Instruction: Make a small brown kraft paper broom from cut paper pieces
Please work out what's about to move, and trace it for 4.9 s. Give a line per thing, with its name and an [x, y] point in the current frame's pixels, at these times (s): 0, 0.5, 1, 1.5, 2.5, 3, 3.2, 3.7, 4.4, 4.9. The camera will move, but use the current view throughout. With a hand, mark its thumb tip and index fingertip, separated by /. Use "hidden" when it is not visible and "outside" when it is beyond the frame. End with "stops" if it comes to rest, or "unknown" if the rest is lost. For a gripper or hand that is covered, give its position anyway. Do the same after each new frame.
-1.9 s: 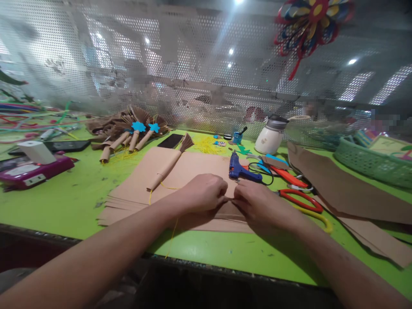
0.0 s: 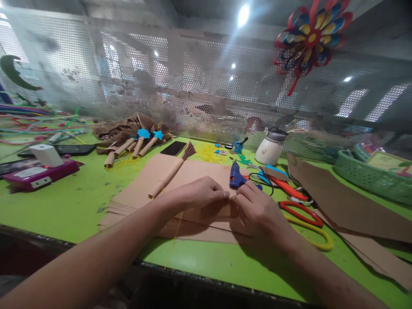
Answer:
small brown kraft paper piece: [229, 205] [234, 204] [234, 201] [235, 202] [233, 208] [237, 207] [237, 207] [236, 204] [238, 206] [229, 218]
left hand: [231, 195]/[216, 206] [233, 195]/[230, 204] [236, 195]/[233, 199] [232, 196]/[219, 209] [228, 206]/[219, 215] [230, 200]/[220, 210] [228, 199]/[219, 207] [226, 199]/[219, 202] [232, 193]/[233, 199] [223, 208]/[222, 215]
right hand: [237, 211]/[238, 212] [245, 202]/[236, 190] [240, 197]/[238, 201] [242, 194]/[246, 205] [239, 203]/[241, 212] [243, 198]/[248, 207] [248, 196]/[251, 203] [248, 191]/[240, 188] [244, 203]/[241, 208] [233, 208]/[232, 216]

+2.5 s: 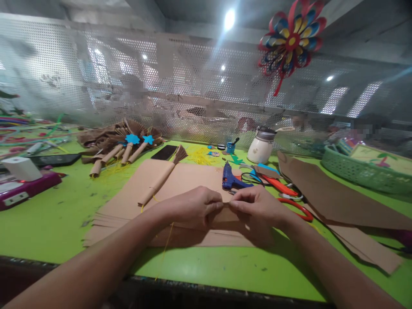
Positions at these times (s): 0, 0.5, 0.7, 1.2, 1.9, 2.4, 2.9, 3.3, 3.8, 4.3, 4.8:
small brown kraft paper piece: [225, 211] [228, 210] [228, 210] [227, 207] [230, 209] [222, 221] stops
left hand: [220, 209]/[211, 220] [221, 204]/[212, 215] [219, 203]/[210, 212] [218, 203]/[210, 207] [223, 197]/[225, 203] [216, 212]/[215, 219] [216, 212]/[216, 214] [214, 212]/[215, 213] [207, 213]/[210, 217] [202, 215]/[204, 215] [209, 216]/[206, 216]
right hand: [231, 206]/[234, 214] [234, 200]/[239, 209] [239, 198]/[242, 205] [239, 193]/[232, 190] [235, 206]/[232, 211] [226, 212]/[226, 219] [223, 213]/[222, 216] [227, 212]/[226, 220] [236, 215]/[235, 225] [235, 217]/[235, 223] [234, 221]/[237, 225]

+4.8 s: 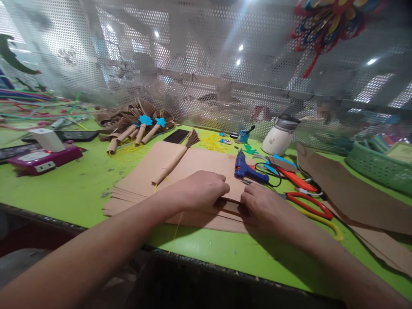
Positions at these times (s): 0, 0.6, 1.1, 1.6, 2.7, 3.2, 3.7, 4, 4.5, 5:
small brown kraft paper piece: [230, 204] [229, 192] [234, 191] [238, 194] [241, 193] [241, 193] [237, 198] [237, 194] stops
left hand: [219, 200]/[216, 200] [233, 182]/[221, 194] [233, 191]/[226, 197] [237, 193]/[231, 199] [234, 193]/[225, 200] [237, 191]/[225, 197] [232, 196]/[224, 201] [231, 192]/[223, 198] [233, 191]/[229, 198] [237, 190]/[227, 195]
right hand: [244, 207]/[246, 211] [242, 199]/[240, 202] [244, 190]/[238, 180] [242, 184]/[252, 198] [247, 184]/[253, 194] [249, 183]/[256, 192] [245, 195]/[248, 205] [247, 192]/[252, 201] [242, 193]/[245, 201] [248, 182]/[246, 196]

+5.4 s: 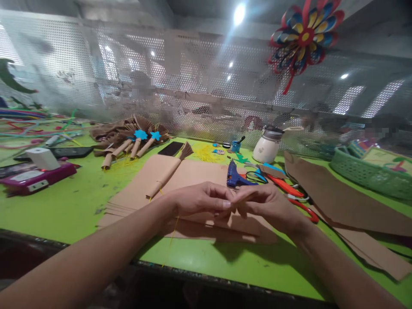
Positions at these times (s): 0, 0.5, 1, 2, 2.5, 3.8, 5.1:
small brown kraft paper piece: [236, 201] [228, 213] [225, 213] [226, 213] [227, 212] [221, 209] [230, 202]
left hand: [234, 209]/[237, 216] [229, 202]/[227, 209] [219, 207]/[221, 210] [219, 210]/[219, 212] [210, 208]/[217, 209] [208, 209]/[209, 209] [229, 198]/[219, 209]
right hand: [240, 210]/[233, 207] [232, 208]/[231, 217] [230, 209]/[225, 213] [230, 214]/[235, 217] [243, 210]/[242, 215] [234, 211]/[233, 214] [233, 198]/[236, 204]

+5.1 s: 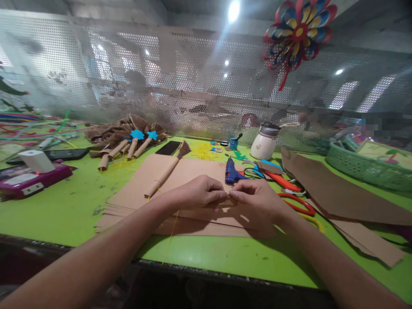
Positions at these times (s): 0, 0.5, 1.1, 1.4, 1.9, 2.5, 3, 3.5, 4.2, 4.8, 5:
small brown kraft paper piece: [228, 198] [229, 199] [230, 200] [231, 200] [232, 186] [238, 189] [228, 214] [228, 214] [228, 213] stops
left hand: [227, 194]/[218, 206] [226, 197]/[221, 205] [224, 201]/[219, 207] [225, 200]/[218, 208] [225, 186]/[220, 197] [236, 203]/[237, 215] [226, 207]/[226, 212] [226, 206]/[227, 211] [225, 206]/[224, 210] [218, 207]/[218, 211] [218, 209]/[217, 212]
right hand: [231, 194]/[234, 200] [235, 196]/[237, 200] [237, 197]/[240, 202] [239, 194]/[245, 199] [251, 177]/[242, 177] [241, 194]/[236, 196] [234, 208]/[231, 213] [234, 208]/[238, 218] [235, 210]/[236, 215] [240, 212]/[244, 215] [241, 212]/[247, 216]

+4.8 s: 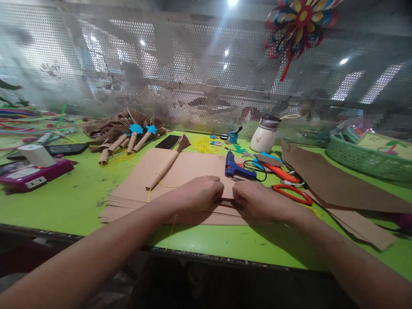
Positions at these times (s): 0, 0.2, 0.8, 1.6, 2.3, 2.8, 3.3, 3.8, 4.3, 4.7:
small brown kraft paper piece: [227, 202] [229, 201] [230, 202] [225, 192] [231, 190] [233, 189] [232, 188] [234, 191] [235, 191] [241, 184]
left hand: [217, 198]/[217, 201] [217, 200]/[216, 203] [219, 199]/[214, 203] [229, 183]/[214, 198] [232, 189]/[228, 199] [231, 194]/[226, 204] [229, 190]/[227, 198] [230, 193]/[222, 202] [230, 193]/[220, 201] [231, 186]/[225, 196]
right hand: [238, 202]/[242, 205] [240, 202]/[245, 206] [243, 205]/[245, 209] [241, 192]/[237, 197] [239, 185]/[235, 183] [241, 182]/[244, 192] [239, 183]/[240, 189] [236, 187]/[242, 194] [242, 186]/[246, 197] [256, 176]/[241, 169]

